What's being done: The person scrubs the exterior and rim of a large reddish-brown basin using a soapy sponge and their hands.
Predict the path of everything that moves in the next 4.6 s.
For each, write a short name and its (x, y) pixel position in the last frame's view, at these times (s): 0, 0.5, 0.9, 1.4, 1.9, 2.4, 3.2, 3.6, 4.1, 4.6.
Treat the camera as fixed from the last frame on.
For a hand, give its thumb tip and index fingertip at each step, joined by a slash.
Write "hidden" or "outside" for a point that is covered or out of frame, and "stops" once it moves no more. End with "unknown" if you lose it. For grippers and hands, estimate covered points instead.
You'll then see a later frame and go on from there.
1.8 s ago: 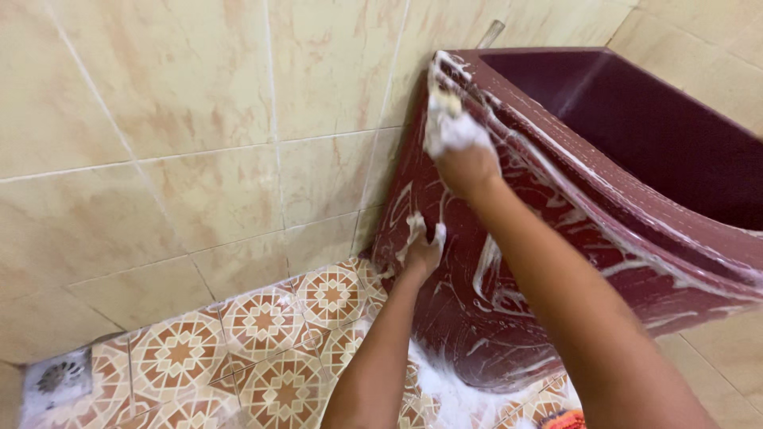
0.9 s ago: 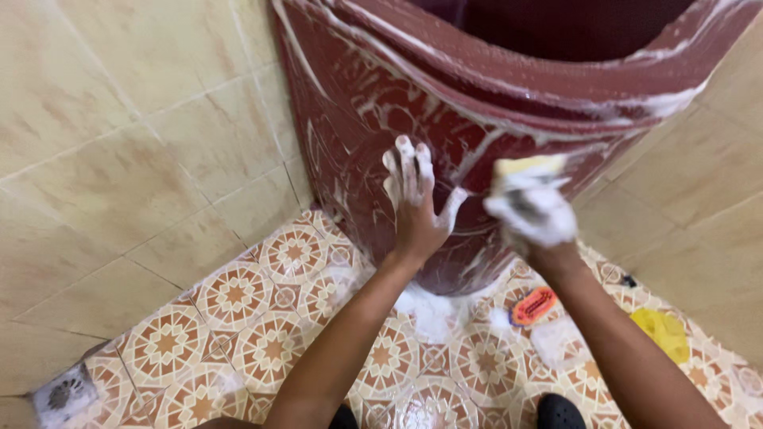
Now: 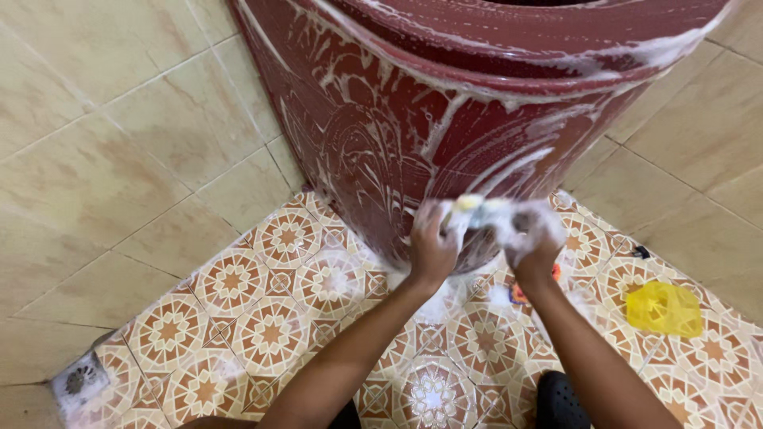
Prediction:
soapy yellow-green sponge: (479, 211) (471, 206) (442, 267) (423, 256) (415, 153) (379, 210) (368, 142) (331, 91) (314, 166) (316, 140)
left hand: (450, 224)/(449, 212) (452, 208)/(447, 206) (419, 264)/(412, 259) (402, 257)/(396, 249) (413, 146)/(376, 121) (391, 214)/(384, 210) (377, 142)/(383, 138) (338, 91)/(338, 78) (316, 164)/(316, 162) (321, 143)/(320, 141)
right hand: (499, 213)/(516, 210) (488, 214)/(488, 211) (462, 280)/(467, 266) (451, 266)/(450, 263) (420, 181)/(422, 168) (406, 243)/(401, 231) (400, 241)/(397, 231) (357, 171)/(365, 150) (346, 201)/(334, 185) (367, 220)/(356, 201)

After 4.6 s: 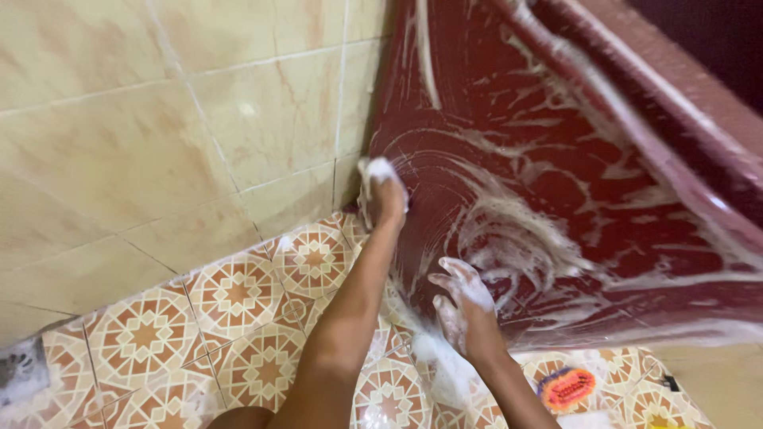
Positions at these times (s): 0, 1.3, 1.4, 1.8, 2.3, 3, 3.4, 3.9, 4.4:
soapy yellow-green sponge: (379, 174) (605, 309) (627, 279) (450, 254) (385, 197) (425, 83) (453, 179) (417, 290) (582, 229)
left hand: (385, 179)/(382, 175) (614, 318)/(623, 280) (631, 276)/(628, 218) (477, 267)/(470, 255) (387, 192)/(383, 193) (437, 90)/(438, 98) (476, 167)/(474, 162) (431, 298)/(425, 294) (613, 274)/(599, 282)
right hand: (444, 299)/(438, 274) (615, 347)/(638, 321) (672, 331)/(728, 310) (594, 362)/(599, 346) (493, 355)/(491, 340) (465, 365)/(462, 354) (460, 384)/(453, 374) (464, 389)/(458, 380) (577, 400)/(576, 391)

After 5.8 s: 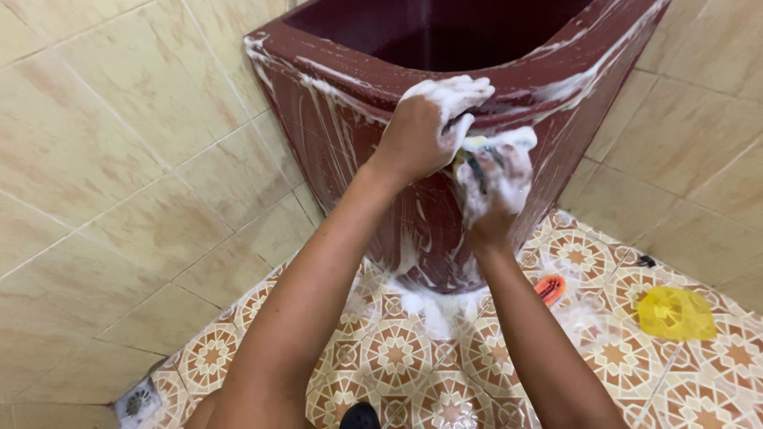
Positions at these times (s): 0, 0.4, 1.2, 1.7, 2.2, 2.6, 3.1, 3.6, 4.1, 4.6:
soapy yellow-green sponge: (485, 155) (480, 160) (512, 239) (563, 125) (508, 254) (528, 212) (589, 82) (514, 221) (505, 246) (538, 163)
left hand: (469, 118)/(487, 92) (468, 119)/(490, 96) (493, 127)/(501, 88) (538, 112)/(532, 109) (541, 182)/(553, 156) (554, 135)/(574, 109) (573, 87)/(585, 54) (513, 234)/(521, 218) (543, 175)/(555, 159) (524, 166)/(549, 125)
right hand: (471, 170)/(483, 155) (440, 198)/(454, 176) (515, 229)/(526, 222) (543, 147)/(559, 119) (515, 248)/(514, 242) (531, 206)/(535, 204) (577, 98)/(581, 74) (511, 223)/(517, 225) (508, 238)/(508, 235) (516, 185)/(534, 169)

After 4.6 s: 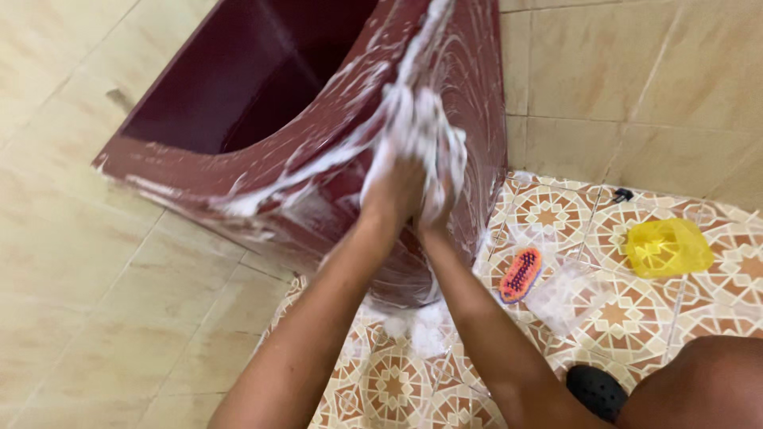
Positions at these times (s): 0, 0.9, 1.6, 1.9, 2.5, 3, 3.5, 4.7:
soapy yellow-green sponge: (448, 149) (354, 162) (350, 107) (387, 176) (373, 316) (376, 315) (398, 319) (557, 302)
left hand: (420, 171)/(425, 123) (318, 219)/(295, 177) (284, 183)/(269, 160) (345, 225)/(332, 206) (413, 307)/(399, 297) (390, 285)/(390, 284) (418, 299)/(420, 295) (527, 308)/(526, 297)
right hand: (435, 180)/(449, 155) (368, 180)/(383, 132) (360, 181)/(346, 151) (389, 220)/(374, 200) (412, 306)/(406, 290) (410, 297)/(411, 275) (427, 301)/(427, 297) (563, 283)/(555, 275)

